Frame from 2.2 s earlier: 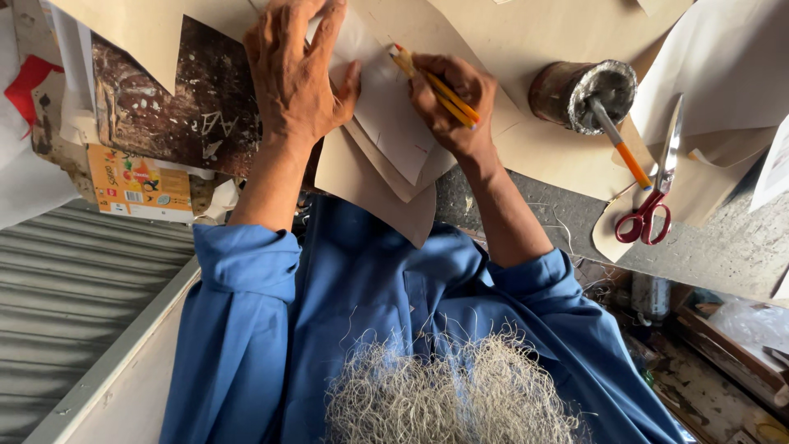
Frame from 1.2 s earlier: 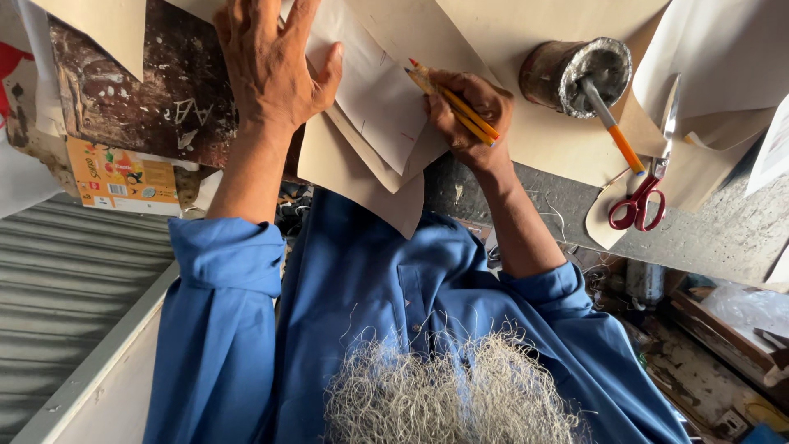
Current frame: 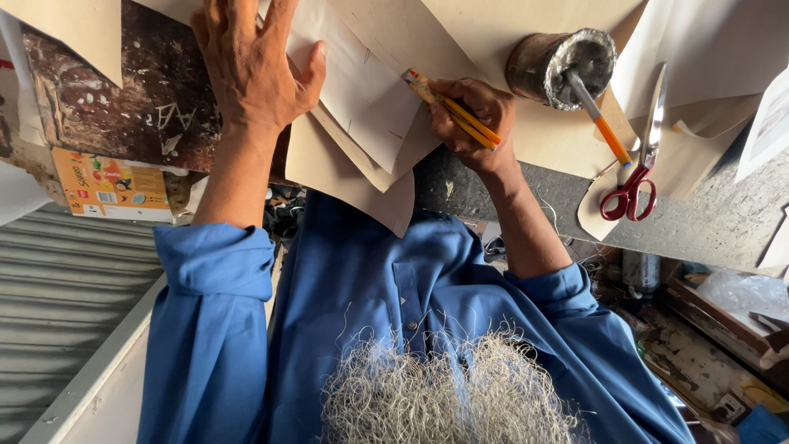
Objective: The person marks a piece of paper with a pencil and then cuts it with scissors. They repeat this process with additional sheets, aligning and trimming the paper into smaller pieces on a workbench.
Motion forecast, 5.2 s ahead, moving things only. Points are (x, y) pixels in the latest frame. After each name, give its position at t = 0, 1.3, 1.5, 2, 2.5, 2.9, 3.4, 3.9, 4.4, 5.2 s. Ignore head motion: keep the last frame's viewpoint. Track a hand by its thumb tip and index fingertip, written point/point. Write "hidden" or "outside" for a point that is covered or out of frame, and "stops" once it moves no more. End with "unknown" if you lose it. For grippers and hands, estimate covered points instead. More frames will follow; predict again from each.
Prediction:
bunch of orange pencil and pen: (456, 112) (531, 191) (543, 212) (537, 188) (536, 175) (543, 193) (553, 192) (556, 207) (556, 213) (570, 244)
beige card with white paper pattern: (351, 84) (319, 106) (341, 134) (386, 137) (387, 139) (389, 137) (391, 140) stops
left hand: (310, 55)/outside (290, 84)/(252, 48) (319, 121)/(297, 105) (446, 137)/(475, 71) (445, 139)/(473, 73) (445, 136)/(469, 73) (446, 136)/(472, 71) (450, 136)/(470, 69) (447, 138)/(465, 74) (442, 136)/(461, 72)
right hand: (439, 106)/(436, 89) (492, 160)/(488, 143) (488, 175)/(488, 154) (483, 154)/(492, 137) (479, 145)/(487, 129) (486, 163)/(490, 147) (488, 161)/(495, 144) (491, 179)/(493, 162) (488, 187)/(489, 171) (496, 216)/(496, 205)

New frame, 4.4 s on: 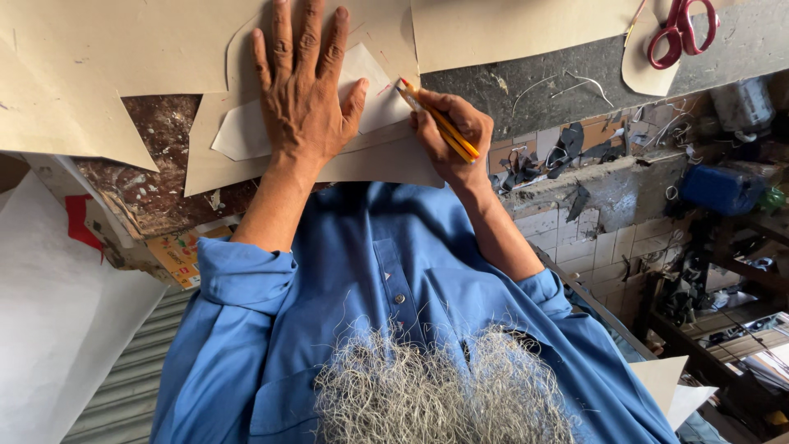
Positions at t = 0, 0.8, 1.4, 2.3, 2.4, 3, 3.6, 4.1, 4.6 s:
bunch of orange pencil and pen: (440, 121) (469, 149) (525, 42) (525, 42) (525, 42) (525, 42) (525, 42) (525, 42) hidden
red-handled scissors: (681, 12) (681, 12) outside (627, 155) (557, 178) (531, 175) (524, 153) (512, 148) (493, 146)
beige card with white paper pattern: (312, 111) (313, 111) (317, 97) (225, 68) (186, 57) outside outside outside outside
left hand: (363, 83)/(340, 9) (361, 83)/(338, 10) (342, 78)/(328, 17) (316, 93)/(284, 58) (326, 85)/(277, 47) (421, 79)/outside (418, 76)/outside (419, 72)/outside (427, 82)/outside
right hand: (427, 114)/(422, 97) (451, 141)/(448, 129) (664, 45)/(686, 12) (582, 169)/(576, 186) (538, 187)/(534, 193) (477, 213)/(454, 168) (465, 210)/(453, 165) (459, 191)/(460, 177) (445, 173)/(455, 177)

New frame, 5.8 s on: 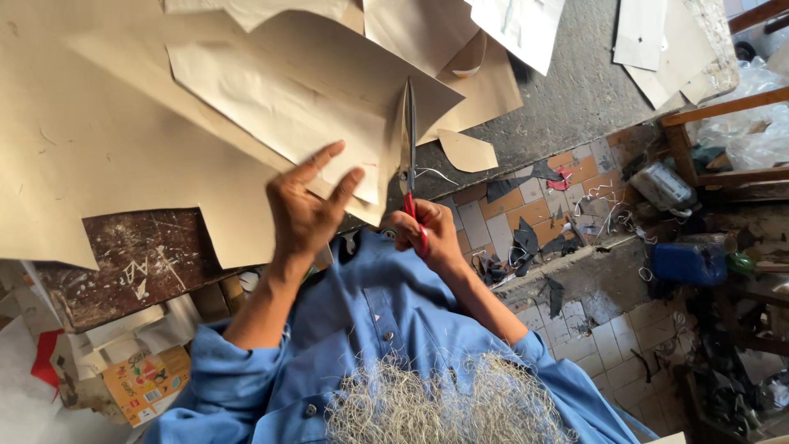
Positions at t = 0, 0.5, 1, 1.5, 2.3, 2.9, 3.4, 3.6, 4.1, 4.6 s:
red-handled scissors: (408, 183) (419, 201) (414, 232) (399, 218) (398, 217) (395, 218) (395, 215) (396, 217) (393, 215) (410, 238)
beige card with white paper pattern: (281, 109) (317, 115) (299, 115) (316, 129) (318, 128) (317, 131) (334, 142) (336, 143) (330, 143) (345, 163)
left hand: (358, 174)/(337, 142) (324, 188)/(321, 141) (312, 174)/(303, 135) (322, 182)/(318, 138) (322, 186)/(320, 142) (323, 187)/(320, 146) (337, 212)/(336, 176) (338, 213)/(337, 172) (336, 171)/(329, 122) (348, 176)/(342, 137)
right hand: (399, 217)/(402, 229) (434, 235)/(415, 242) (425, 274)/(416, 267) (402, 264)/(401, 248) (396, 261)/(403, 255) (394, 257)/(408, 261) (388, 245)/(389, 246) (385, 244)/(389, 250) (383, 247)/(394, 258) (392, 242)/(392, 251)

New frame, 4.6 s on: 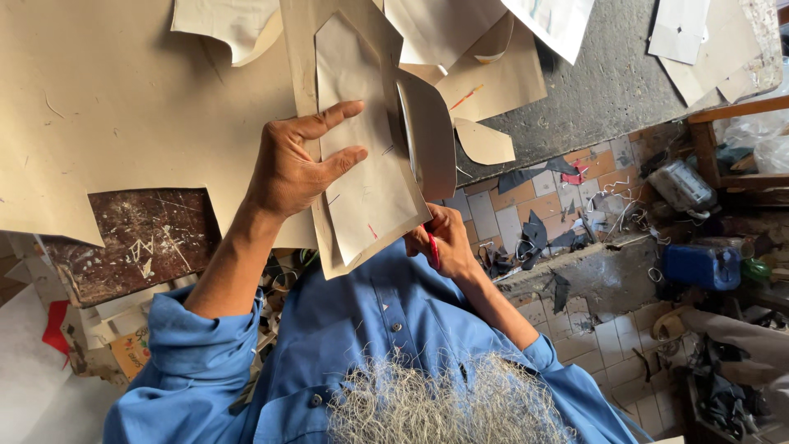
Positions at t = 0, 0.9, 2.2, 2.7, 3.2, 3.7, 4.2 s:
red-handled scissors: (425, 220) (423, 192) (424, 176) (412, 185) (423, 188) (411, 191) (407, 189)
beige card with white paper pattern: (360, 138) (366, 148) (378, 158) (372, 181) (335, 175) (330, 190) (337, 189)
left hand: (363, 153)/(357, 109) (369, 159)/(365, 111) (382, 166)/(377, 117) (379, 180)/(375, 133) (338, 167)/(354, 121) (338, 172)/(356, 120) (345, 172)/(367, 115)
right hand: (406, 223)/(406, 232) (419, 231)/(418, 238) (407, 227)/(400, 210) (412, 211)/(396, 199) (427, 236)/(425, 230) (413, 237)/(411, 230) (405, 236)/(403, 223)

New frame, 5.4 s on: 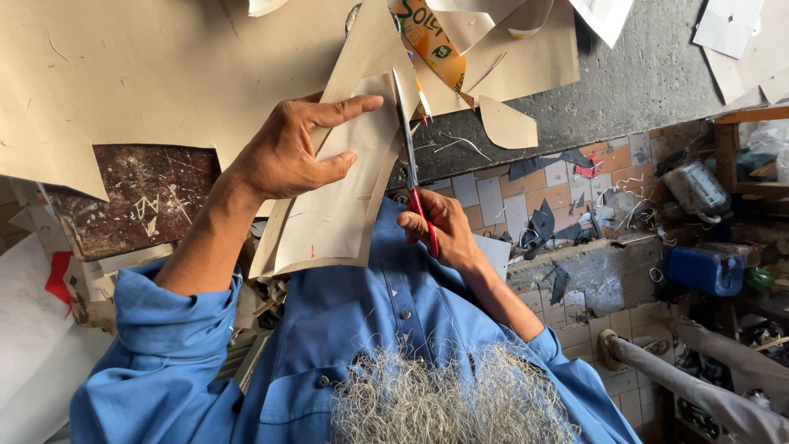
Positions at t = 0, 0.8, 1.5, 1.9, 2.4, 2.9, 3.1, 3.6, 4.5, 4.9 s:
red-handled scissors: (412, 176) (414, 171) (442, 204) (445, 197) (429, 198) (446, 187) (471, 183) (472, 176) (478, 183) (468, 191)
beige card with white paper pattern: (343, 176) (344, 196) (351, 163) (328, 141) (259, 165) (293, 112) (320, 66) (322, 72) (346, 64) (365, 73)
left hand: (351, 160)/(375, 104) (355, 178)/(387, 131) (369, 145)/(359, 144) (341, 159)/(365, 147) (361, 165)/(351, 157) (395, 138)/(378, 115) (426, 127)/(421, 113) (434, 128)/(429, 115) (425, 142)/(416, 118) (422, 162)/(412, 136)
right hand: (400, 220)/(408, 221) (407, 212)/(408, 212) (444, 237)/(446, 243) (453, 230)/(450, 240) (434, 238)/(441, 241) (448, 229)/(446, 226) (477, 227)/(463, 222) (472, 224)/(463, 218) (483, 224)/(472, 225) (472, 242)/(462, 225)

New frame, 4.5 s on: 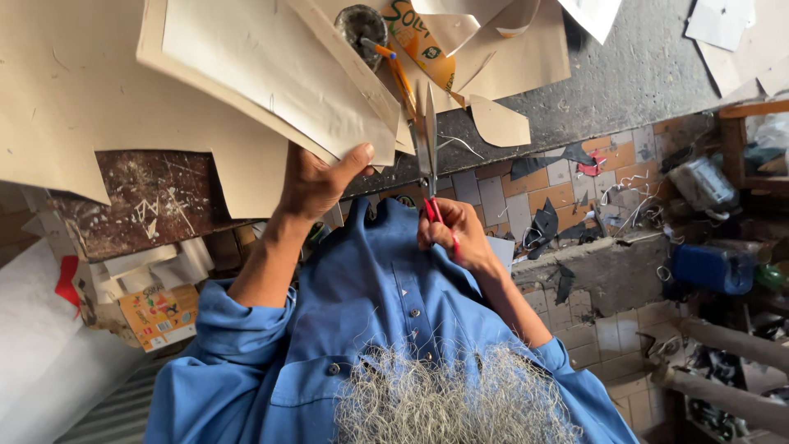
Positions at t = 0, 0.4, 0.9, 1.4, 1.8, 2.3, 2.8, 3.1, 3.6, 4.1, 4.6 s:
red-handled scissors: (429, 187) (417, 196) (415, 191) (413, 191) (415, 188) (420, 189) (423, 190) (425, 182) (430, 166) (434, 158) (434, 159)
beige card with white paper pattern: (281, 72) (300, 81) (295, 84) (298, 86) (307, 83) (326, 98) (336, 105) (342, 110) (364, 126) (375, 140) (377, 154)
left hand: (367, 148)/(359, 125) (364, 168)/(353, 143) (365, 170)/(352, 139) (364, 170)/(351, 141) (359, 163)/(348, 135) (361, 140)/(351, 135) (369, 151)/(363, 144) (376, 163)/(370, 154) (388, 179)/(382, 170) (394, 192)/(391, 181) (397, 201)/(395, 183)
right hand: (431, 228)/(427, 229) (416, 247)/(415, 229) (415, 245)/(413, 226) (410, 238)/(417, 232) (406, 232)/(421, 234) (408, 227)/(421, 229) (409, 220)/(409, 220) (413, 214)/(413, 215) (419, 206)/(414, 199) (423, 197)/(416, 191) (420, 192)/(415, 190)

